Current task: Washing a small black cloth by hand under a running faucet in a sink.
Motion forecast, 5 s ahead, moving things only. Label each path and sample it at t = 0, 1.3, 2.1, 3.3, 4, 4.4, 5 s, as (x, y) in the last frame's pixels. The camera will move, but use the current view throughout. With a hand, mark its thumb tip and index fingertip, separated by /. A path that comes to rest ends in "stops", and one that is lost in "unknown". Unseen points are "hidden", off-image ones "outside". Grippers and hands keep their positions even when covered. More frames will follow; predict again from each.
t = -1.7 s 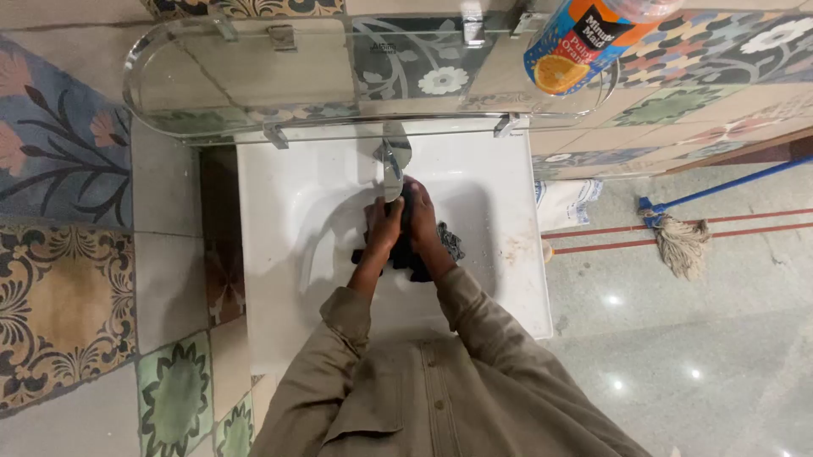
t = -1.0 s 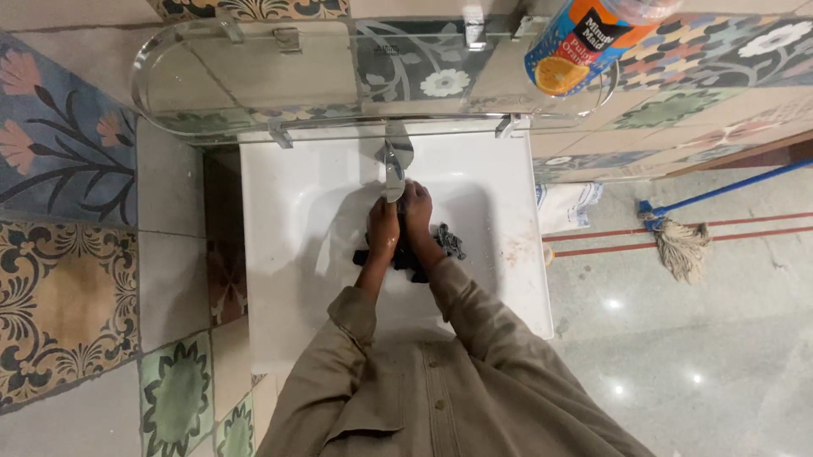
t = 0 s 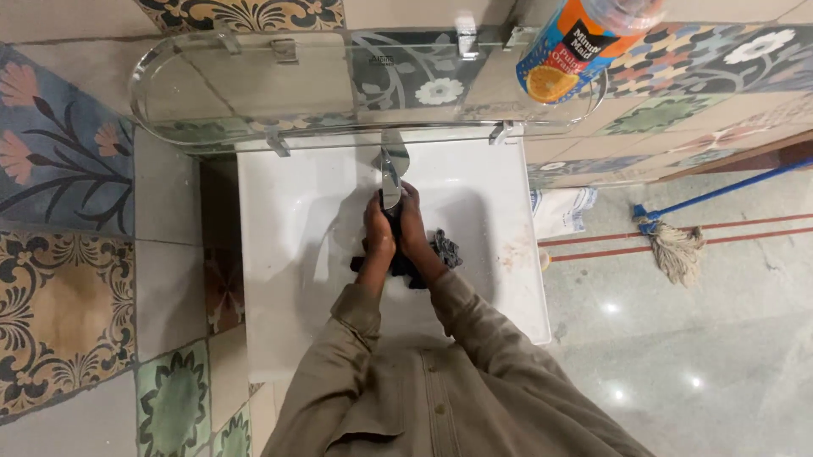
small black cloth: (394, 221) (455, 241) stops
long black cloth: (399, 267) (379, 232) (392, 238) (374, 212) (387, 236) (389, 235) (387, 274)
dark navy cloth: hidden hidden hidden (428, 213) (428, 213) (428, 213) (402, 244)
left hand: (366, 193)/(377, 191) (362, 194)/(376, 201) (375, 186)/(379, 192) (387, 189)/(376, 190) (368, 206)/(376, 207) (369, 205)/(378, 221) (374, 276)/(367, 275)
right hand: (409, 196)/(399, 188) (387, 204)/(392, 214) (398, 198)/(400, 203) (397, 194)/(395, 192) (401, 222)/(396, 214) (404, 229)/(403, 218) (408, 244)/(414, 223)

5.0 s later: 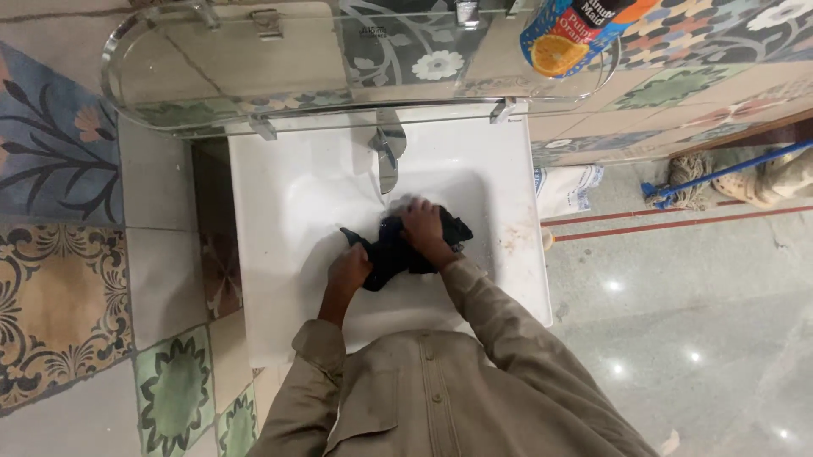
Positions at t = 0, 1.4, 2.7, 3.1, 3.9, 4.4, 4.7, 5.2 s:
small black cloth: (455, 228) (455, 228) (455, 228) (455, 228) (455, 228) (455, 228) (455, 228) (432, 224)
dark navy cloth: (396, 228) (390, 196) (381, 209) (373, 205) (391, 209) (393, 214) (393, 213) (397, 232)
left hand: (368, 261)/(362, 260) (379, 185)/(378, 196) (366, 202)/(354, 177) (371, 188)/(376, 185) (373, 179)/(380, 177) (366, 184)/(387, 206) (361, 173)/(366, 181) (397, 259)/(380, 225)
right hand: (403, 229)/(409, 207) (394, 181)/(395, 180) (401, 201)/(399, 200) (388, 188)/(385, 179) (403, 178)/(393, 181) (392, 191)/(381, 189) (382, 185)/(386, 183) (419, 246)/(428, 209)

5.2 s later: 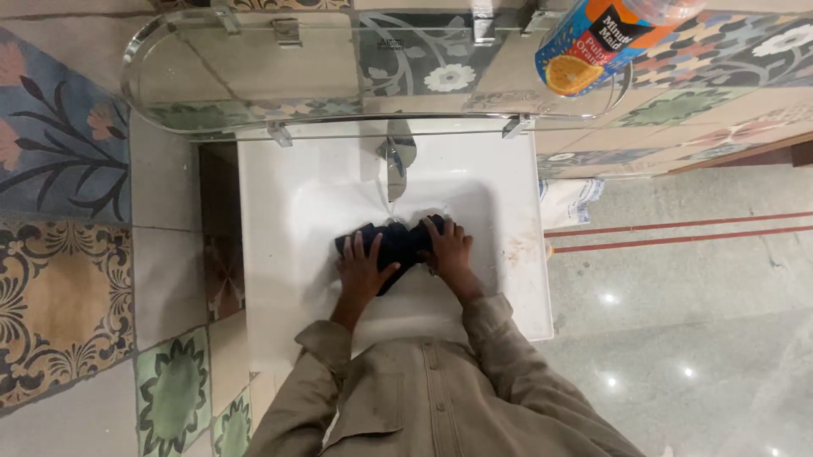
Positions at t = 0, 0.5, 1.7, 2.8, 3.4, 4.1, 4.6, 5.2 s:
small black cloth: (434, 231) (402, 235) (396, 236) (399, 241) (405, 258) (410, 226) (407, 243) (400, 235)
long black cloth: (375, 251) hidden hidden hidden hidden (404, 284) stops
gray patterned cloth: hidden hidden hidden hidden (414, 238) (388, 227) (403, 238) (404, 230)
left hand: (397, 264)/(382, 230) (372, 222)/(374, 226) (363, 209)/(363, 221) (384, 215)/(379, 231) (370, 253)/(367, 234) (408, 252)/(385, 217) (399, 255)/(401, 229) (402, 242)/(386, 214)
right hand: (420, 252)/(429, 216) (394, 197)/(402, 189) (413, 208)/(410, 205) (409, 228)/(413, 221) (434, 239)/(436, 240) (415, 227)/(418, 222) (402, 247)/(394, 210) (404, 238)/(409, 217)

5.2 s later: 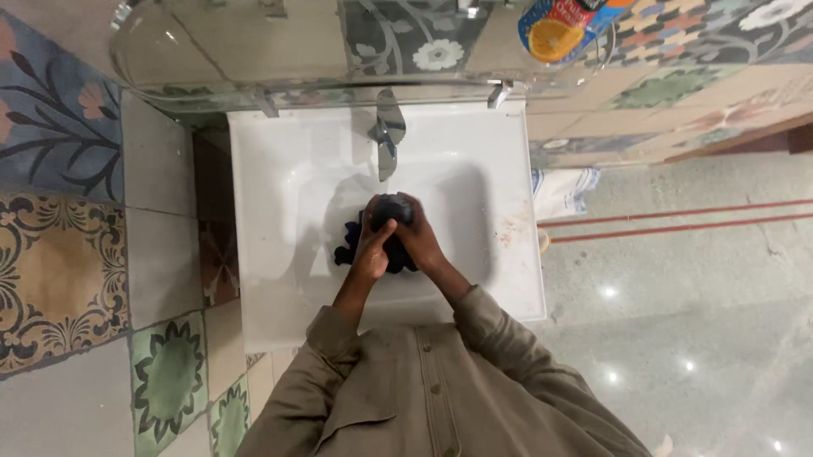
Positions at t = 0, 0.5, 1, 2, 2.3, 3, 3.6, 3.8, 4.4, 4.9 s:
small black cloth: (391, 212) (399, 233) (390, 226) (404, 254) (401, 244) (387, 215) (384, 244) (394, 249) (392, 229) (384, 270)
gray patterned cloth: (395, 207) (392, 268) (380, 208) (408, 248) (403, 238) (393, 213) (378, 251) (386, 257) (391, 224) (391, 235)
left hand: (395, 221)/(379, 194) (410, 244)/(407, 243) (392, 221)/(389, 211) (418, 238)/(399, 234) (393, 236)/(392, 215) (368, 214)/(373, 194) (363, 213)/(383, 204) (386, 220)/(393, 216) (384, 225)/(384, 215) (381, 239)/(388, 232)
right hand: (396, 217)/(402, 197) (408, 232)/(381, 213) (391, 234)/(398, 223) (399, 263)/(410, 269) (405, 243)/(407, 264) (395, 232)/(405, 197) (408, 250)/(383, 224) (398, 266)/(384, 228) (397, 228)/(399, 213) (368, 270)/(381, 272)

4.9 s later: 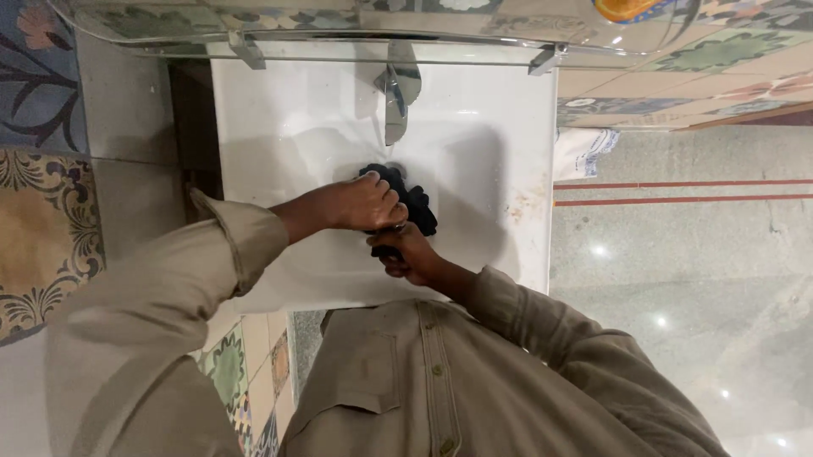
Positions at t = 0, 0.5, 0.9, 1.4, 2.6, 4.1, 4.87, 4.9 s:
small black cloth: (387, 244) (395, 253) (389, 219) (392, 200) (398, 194) (387, 185) (381, 173) (382, 171)
gray patterned cloth: (396, 205) (400, 227) (385, 192) (393, 188) (370, 184) (368, 170) hidden hidden
left hand: (384, 210)/(393, 203) (401, 211)/(399, 205) (388, 199)/(382, 180) (391, 200)/(382, 178) (375, 193)/(366, 173) (359, 187)/(350, 169) (362, 147)/(358, 149) (360, 140)/(358, 146)
right hand: (370, 243)/(384, 246) (378, 247)/(401, 261) (380, 207)/(390, 225) (409, 200)/(401, 185) (409, 189)/(412, 182) (424, 163)/(417, 158) (398, 152)/(403, 143) (400, 145)/(405, 140)

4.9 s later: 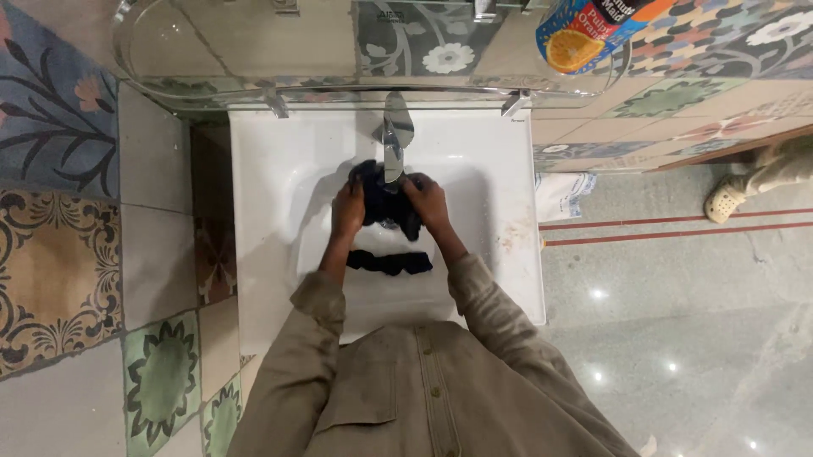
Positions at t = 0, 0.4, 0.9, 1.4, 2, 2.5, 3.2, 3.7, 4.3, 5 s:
small black cloth: (386, 203) (389, 197) (387, 233) (384, 232) (388, 225) (383, 223) (395, 208) (385, 205) (379, 199) (384, 214)
long black cloth: (390, 263) (390, 263) (388, 258) (385, 253) (389, 244) hidden hidden hidden hidden hidden
left hand: (367, 175)/(365, 181) (375, 169)/(365, 175) (369, 263)/(351, 240) (355, 255)/(350, 245) (371, 243)/(363, 250) (371, 186)/(372, 184) (377, 194)/(365, 182) (375, 174)/(383, 186) (383, 185)/(369, 174) (376, 180)/(380, 184)
right hand: (403, 180)/(407, 176) (396, 166)/(405, 166) (414, 262)/(423, 245) (413, 262)/(421, 249) (415, 241)/(421, 243) (403, 187)/(408, 179) (412, 201)/(433, 184) (374, 187)/(384, 176) (387, 191)/(387, 189) (378, 188)/(387, 180)

